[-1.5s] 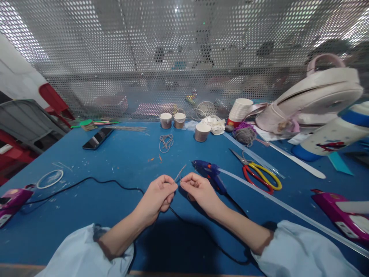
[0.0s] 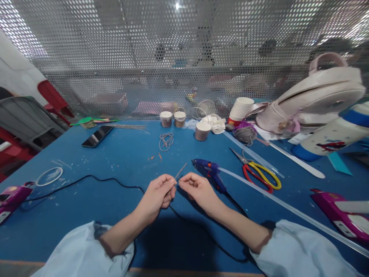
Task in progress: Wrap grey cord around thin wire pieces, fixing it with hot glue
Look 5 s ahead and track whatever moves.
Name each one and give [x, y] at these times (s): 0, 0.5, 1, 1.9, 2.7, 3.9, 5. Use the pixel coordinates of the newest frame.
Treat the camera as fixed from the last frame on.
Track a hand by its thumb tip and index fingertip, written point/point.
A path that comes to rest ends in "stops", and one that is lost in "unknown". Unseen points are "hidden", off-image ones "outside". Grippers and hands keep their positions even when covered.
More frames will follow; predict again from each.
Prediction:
thin wire wrapped with grey cord: [179, 173] [179, 174] [178, 173] [177, 173] [187, 186] stops
left hand: [177, 178]/[174, 186] [178, 180]/[174, 187] [177, 178]/[176, 186] [175, 179]/[179, 185] [183, 193]/[181, 200] [183, 193]/[182, 193] [182, 197]/[182, 198]
right hand: [179, 182]/[180, 185] [178, 182]/[180, 185] [179, 182]/[180, 185] [184, 182]/[181, 180] [197, 180]/[197, 179] [184, 192]/[184, 186] [194, 191]/[193, 190]

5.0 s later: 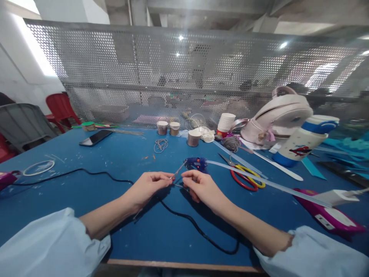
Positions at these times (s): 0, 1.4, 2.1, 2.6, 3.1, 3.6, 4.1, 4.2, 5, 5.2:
thin wire wrapped with grey cord: [177, 172] [171, 162] stops
blue hot glue gun: [197, 164] [190, 172] [190, 173] [191, 170] [190, 172] [189, 174] [188, 175] [188, 175] [188, 177] [191, 174]
left hand: [173, 182]/[173, 184] [167, 170]/[168, 173] stops
right hand: [184, 178]/[183, 179] [186, 176]/[189, 183] [185, 177]/[190, 184] [186, 176]/[192, 184] [185, 177]/[191, 185] stops

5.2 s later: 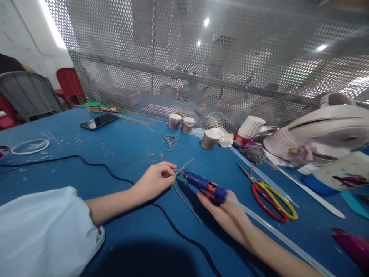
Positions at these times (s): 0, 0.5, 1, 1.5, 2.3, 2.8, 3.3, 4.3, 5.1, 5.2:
blue hot glue gun: [207, 188] [210, 188] [213, 186] [217, 173] [220, 175] stops
left hand: [175, 178]/[175, 182] [175, 177]/[175, 182] [175, 177]/[175, 181] [173, 178]/[175, 183] [181, 183]/[177, 191] [181, 184]/[180, 189] [181, 180]/[178, 184] [178, 176]/[170, 185] stops
right hand: [198, 194]/[204, 204] [201, 193]/[207, 204] [203, 191]/[210, 203] [215, 177]/[213, 177] [183, 180]/[180, 175] [184, 181]/[184, 176] [184, 181]/[185, 185] [183, 183]/[184, 187] stops

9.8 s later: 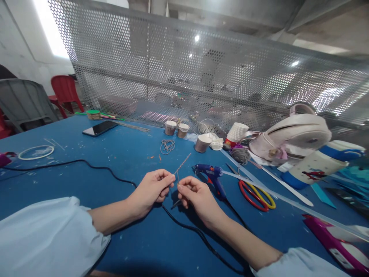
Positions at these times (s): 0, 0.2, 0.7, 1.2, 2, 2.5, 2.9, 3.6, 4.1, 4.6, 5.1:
thin wire wrapped with grey cord: [179, 168] [179, 169] [179, 171] [180, 170] [179, 169] [176, 168] [184, 185] [189, 178] [185, 170] [183, 167] [186, 169]
blue hot glue gun: [209, 172] [209, 172] [209, 172] [209, 172] [209, 172] [209, 172] [209, 172] [209, 172] [210, 173] [212, 187] [206, 194]
left hand: [178, 174]/[172, 184] [178, 174]/[175, 182] [177, 176]/[170, 179] [177, 175]/[173, 183] [177, 176]/[171, 179] [175, 175]/[170, 177] [184, 192]/[176, 193] [181, 187]/[177, 191] [178, 180]/[176, 185] [177, 177]/[176, 182] [180, 180]/[179, 185]
right hand: [177, 184]/[178, 187] [177, 184]/[178, 187] [177, 185]/[178, 188] [176, 185]/[178, 187] [178, 186]/[180, 189] [177, 196]/[179, 197] [191, 176]/[187, 180] [204, 174]/[197, 177] [212, 179]/[212, 177] [209, 191]/[211, 197] [201, 195]/[204, 201]

